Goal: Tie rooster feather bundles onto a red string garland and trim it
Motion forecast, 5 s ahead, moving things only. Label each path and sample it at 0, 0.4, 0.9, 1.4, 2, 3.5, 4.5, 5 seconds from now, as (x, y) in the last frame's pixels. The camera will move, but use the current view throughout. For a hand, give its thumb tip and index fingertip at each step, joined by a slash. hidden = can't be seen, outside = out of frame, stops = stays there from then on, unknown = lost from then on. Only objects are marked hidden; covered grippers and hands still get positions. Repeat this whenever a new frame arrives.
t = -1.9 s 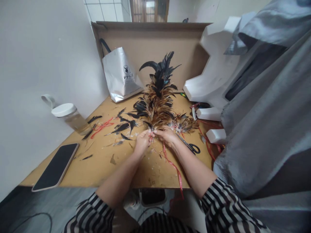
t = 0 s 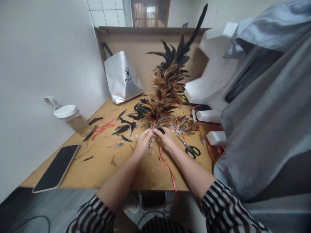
brown and black feather garland: (167, 89) (162, 92) (159, 92) (156, 87) (154, 94) (148, 94) (153, 94) (156, 92)
long red string: (170, 170) (171, 169) (173, 171) (171, 171) (173, 167) (179, 183) (177, 176) (169, 167)
left hand: (153, 131)/(155, 131) (152, 130)/(153, 135) (150, 130)/(151, 134) (152, 130)/(153, 133) (150, 130)/(149, 135) (147, 131)/(147, 134) (148, 130)/(150, 134) (153, 132)/(153, 131)
right hand: (153, 129)/(157, 134) (152, 130)/(154, 135) (152, 130)/(153, 133) (152, 130)/(154, 134) (156, 130)/(158, 137) (149, 132)/(149, 135) (149, 132)/(151, 132) (151, 131)/(150, 132)

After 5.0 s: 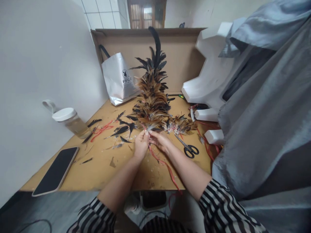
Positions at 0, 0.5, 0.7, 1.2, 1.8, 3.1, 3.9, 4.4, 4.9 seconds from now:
brown and black feather garland: (153, 93) (153, 94) (153, 94) (168, 100) (166, 96) (156, 95) (153, 98) (152, 102) (143, 103)
long red string: (168, 166) (166, 169) (164, 170) (164, 169) (163, 168) (160, 164) (162, 164) (165, 165) (181, 163)
left hand: (151, 133)/(151, 131) (149, 132)/(149, 131) (149, 133)/(149, 130) (150, 133)/(150, 126) (151, 132)/(151, 128) (148, 131)/(150, 139) (150, 131)/(152, 135) (151, 132)/(152, 136) (146, 131)/(147, 133)
right hand: (149, 132)/(148, 133) (148, 132)/(149, 135) (147, 133)/(148, 135) (150, 130)/(151, 133) (153, 130)/(154, 133) (149, 131)/(149, 135) (151, 132)/(151, 135) (150, 131)/(151, 136) (167, 131)/(167, 131)

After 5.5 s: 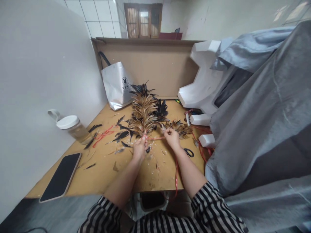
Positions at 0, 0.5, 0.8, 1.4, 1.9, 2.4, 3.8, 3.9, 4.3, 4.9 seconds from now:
brown and black feather garland: (144, 110) (146, 109) (148, 109) (152, 108) (147, 106) (154, 106) (157, 107) (158, 107) (159, 105) (152, 101)
long red string: (176, 167) (176, 167) (176, 167) (176, 167) (176, 167) (176, 167) (173, 156) (173, 156) (174, 183) (172, 184)
small brown feather bundle: (164, 127) (151, 128) (150, 129) (149, 130) (146, 129) (148, 130) hidden hidden hidden hidden
right hand: (163, 132)/(164, 134) (150, 138)/(151, 141) (149, 139)/(152, 143) (150, 140)/(152, 142) (156, 138)/(154, 135) (150, 138)/(151, 139) (148, 138)/(150, 142) (148, 138)/(150, 140) (150, 137)/(151, 139) (149, 138)/(152, 142)

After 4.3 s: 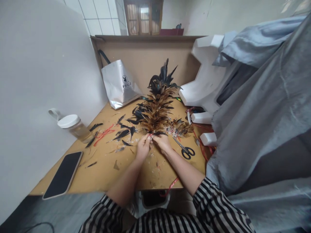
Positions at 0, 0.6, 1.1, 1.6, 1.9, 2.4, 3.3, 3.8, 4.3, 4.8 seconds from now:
brown and black feather garland: (159, 104) (152, 100) (150, 102) (146, 106) (142, 109) (145, 108) (148, 108) (148, 108) (153, 108) (153, 107)
long red string: (173, 183) (173, 183) (174, 182) (174, 151) (160, 138) (178, 185) stops
small brown feather bundle: hidden hidden hidden hidden (168, 126) (169, 125) (161, 129) (160, 128) (156, 130) (156, 130)
left hand: (151, 137)/(152, 134) (149, 136)/(150, 140) (151, 136)/(152, 139) (149, 136)/(149, 137) (147, 135)/(146, 138) (148, 136)/(148, 138) (149, 137)/(150, 137) stops
right hand: (150, 135)/(151, 138) (149, 136)/(152, 141) (151, 136)/(153, 140) (150, 137)/(151, 139) (163, 134)/(164, 136) (170, 131)/(171, 127) (152, 137)/(152, 137) (153, 136)/(154, 136) (151, 139)/(151, 139) (153, 136)/(156, 139)

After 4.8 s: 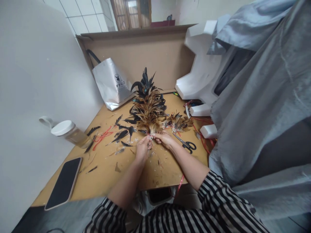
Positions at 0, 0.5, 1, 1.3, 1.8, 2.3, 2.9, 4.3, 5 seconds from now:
brown and black feather garland: (149, 105) (149, 103) (151, 100) (152, 101) (153, 99) (157, 96) (157, 98) (151, 98) (148, 100)
long red string: (181, 181) (181, 181) (182, 182) (182, 182) (182, 185) (183, 189) (183, 186) (183, 184) (171, 160)
right hand: (152, 134)/(155, 137) (150, 134)/(155, 136) (150, 134)/(152, 137) (151, 134)/(154, 140) (151, 137)/(153, 140) (148, 136)/(147, 135) (150, 134)/(150, 133) (149, 136)/(150, 139) (157, 135)/(157, 138)

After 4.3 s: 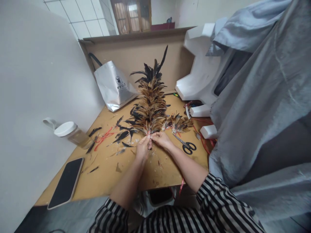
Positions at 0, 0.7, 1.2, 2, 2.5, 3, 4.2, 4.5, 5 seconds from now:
brown and black feather garland: (151, 99) (148, 102) (143, 104) (142, 104) (142, 103) (146, 103) (151, 101) (152, 101) (156, 104)
long red string: (182, 184) (171, 161) (169, 159) (169, 159) (169, 159) (169, 159) (170, 167) (170, 165) (168, 165)
small brown feather bundle: hidden (168, 123) (167, 122) (165, 129) (165, 120) (149, 127) (149, 126) (150, 126) (149, 128)
right hand: (149, 136)/(150, 139) (157, 135)/(157, 139) (163, 129)/(165, 129) (164, 134)/(167, 135) (160, 127)/(163, 128) (148, 135)/(149, 137) (150, 135)/(151, 136) (148, 134)/(152, 136) (148, 136)/(152, 139)

